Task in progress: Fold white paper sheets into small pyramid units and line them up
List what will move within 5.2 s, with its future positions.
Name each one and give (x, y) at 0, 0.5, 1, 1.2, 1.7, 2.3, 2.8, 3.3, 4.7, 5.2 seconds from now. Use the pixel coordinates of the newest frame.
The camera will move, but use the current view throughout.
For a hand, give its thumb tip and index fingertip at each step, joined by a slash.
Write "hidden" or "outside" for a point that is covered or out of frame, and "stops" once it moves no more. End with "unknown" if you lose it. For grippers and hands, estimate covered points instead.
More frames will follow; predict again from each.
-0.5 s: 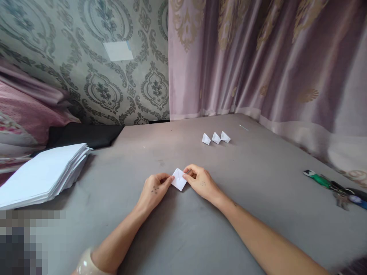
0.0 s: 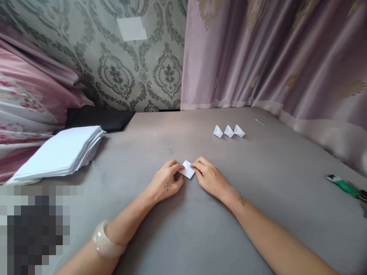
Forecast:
left hand: (181, 176)/(187, 170) (185, 174)/(186, 175) (181, 168)/(182, 172) (180, 168)/(182, 171) (180, 167)/(179, 171) (180, 167)/(179, 171) (180, 166)/(181, 164) (181, 167)/(188, 166) (168, 162)/(175, 160) (175, 173)/(184, 172)
right hand: (196, 169)/(189, 168) (197, 174)/(190, 172) (194, 166)/(192, 170) (193, 165)/(193, 170) (193, 164)/(196, 169) (193, 164)/(196, 169) (193, 164)/(198, 167) (199, 159)/(194, 158) (188, 179)/(177, 170) (196, 177)/(182, 169)

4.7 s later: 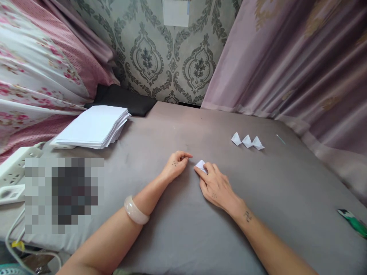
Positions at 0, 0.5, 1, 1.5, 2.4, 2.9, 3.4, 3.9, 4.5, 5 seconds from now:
white folded paper piece: (201, 167) (201, 168) (202, 168) (201, 166) (209, 161) (207, 165) (202, 166) stops
left hand: (187, 158)/(192, 158) (192, 171)/(200, 171) (195, 174)/(200, 171) (198, 170)/(199, 171) (206, 165)/(202, 160) (203, 166)/(203, 167) (198, 170)/(198, 172) (196, 166)/(195, 167) (195, 166)/(193, 168) (196, 166)/(204, 167)
right hand: (203, 179)/(194, 168) (211, 179)/(199, 169) (213, 177)/(200, 172) (204, 171)/(204, 176) (210, 168)/(206, 161) (209, 166)/(208, 165) (206, 173)/(202, 172) (209, 167)/(209, 171) (208, 166)/(210, 172) (218, 162)/(214, 160)

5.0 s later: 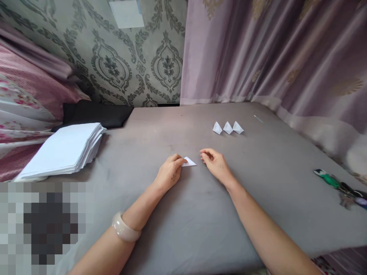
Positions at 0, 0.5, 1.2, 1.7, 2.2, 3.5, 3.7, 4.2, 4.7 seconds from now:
white folded paper piece: (189, 162) (185, 162) (183, 163) (184, 162) (188, 164) (187, 157) (184, 155) (192, 162) (192, 175)
left hand: (181, 164)/(189, 163) (180, 163)/(187, 162) (173, 157)/(175, 156) (180, 161)/(182, 162) (186, 166)/(183, 166) (186, 161)/(184, 158) (185, 160)/(183, 157) (190, 163)/(191, 159) (191, 172)/(189, 177)
right hand: (202, 155)/(198, 153) (193, 168)/(183, 162) (185, 174)/(179, 166) (191, 169)/(182, 167) (197, 162)/(191, 158) (193, 167)/(188, 154) (191, 169)/(185, 155) (193, 162)/(189, 164) (197, 178)/(192, 178)

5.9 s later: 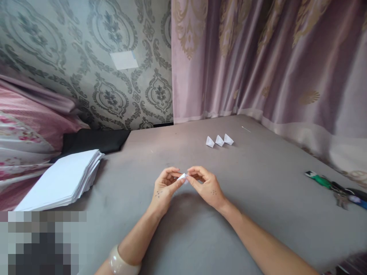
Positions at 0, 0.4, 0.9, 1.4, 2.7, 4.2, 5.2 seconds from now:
white folded paper piece: (183, 178) (188, 185) (186, 176) (187, 181) (185, 182) (181, 179) (181, 179)
left hand: (184, 180)/(178, 172) (188, 183)/(188, 179) (185, 181)/(184, 178) (190, 186)/(190, 187) (185, 181)/(185, 183) (180, 182)/(182, 185) (178, 179)/(177, 183)
right hand: (187, 177)/(188, 173) (189, 179)/(188, 177) (189, 175)/(185, 177) (188, 178)/(186, 184) (186, 178)/(185, 184) (186, 181)/(183, 182) (184, 178)/(188, 182)

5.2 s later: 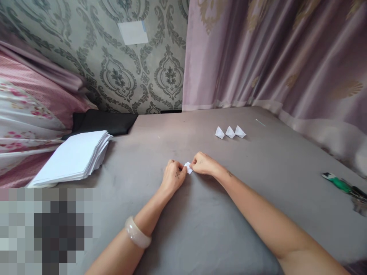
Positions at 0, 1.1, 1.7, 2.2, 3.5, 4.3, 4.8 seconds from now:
left hand: (185, 167)/(184, 171) (184, 168)/(181, 168) (184, 169)/(184, 165) (189, 162)/(189, 162) (186, 164)/(188, 164) (186, 170)/(188, 171) (186, 166)/(186, 169)
right hand: (191, 167)/(194, 170) (194, 169)/(194, 167) (194, 167)/(192, 166) (190, 164)/(189, 162) (191, 167)/(190, 159) (191, 170)/(189, 171) (190, 164)/(190, 169)

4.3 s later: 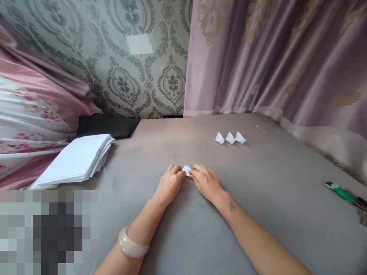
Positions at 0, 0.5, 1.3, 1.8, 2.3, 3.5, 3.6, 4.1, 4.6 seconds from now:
left hand: (185, 175)/(187, 176) (185, 171)/(185, 174) (185, 170)/(184, 167) (186, 172)/(185, 173) (189, 172)/(184, 168) (187, 175)/(187, 170) (187, 177)/(187, 170) (188, 172)/(189, 172) (187, 172)/(187, 174)
right hand: (190, 175)/(188, 176) (189, 169)/(189, 174) (188, 171)/(191, 170) (189, 171)/(191, 173) (187, 173)/(191, 184) (191, 174)/(187, 171) (191, 177)/(187, 171) (191, 173)/(186, 171) (192, 172)/(190, 173)

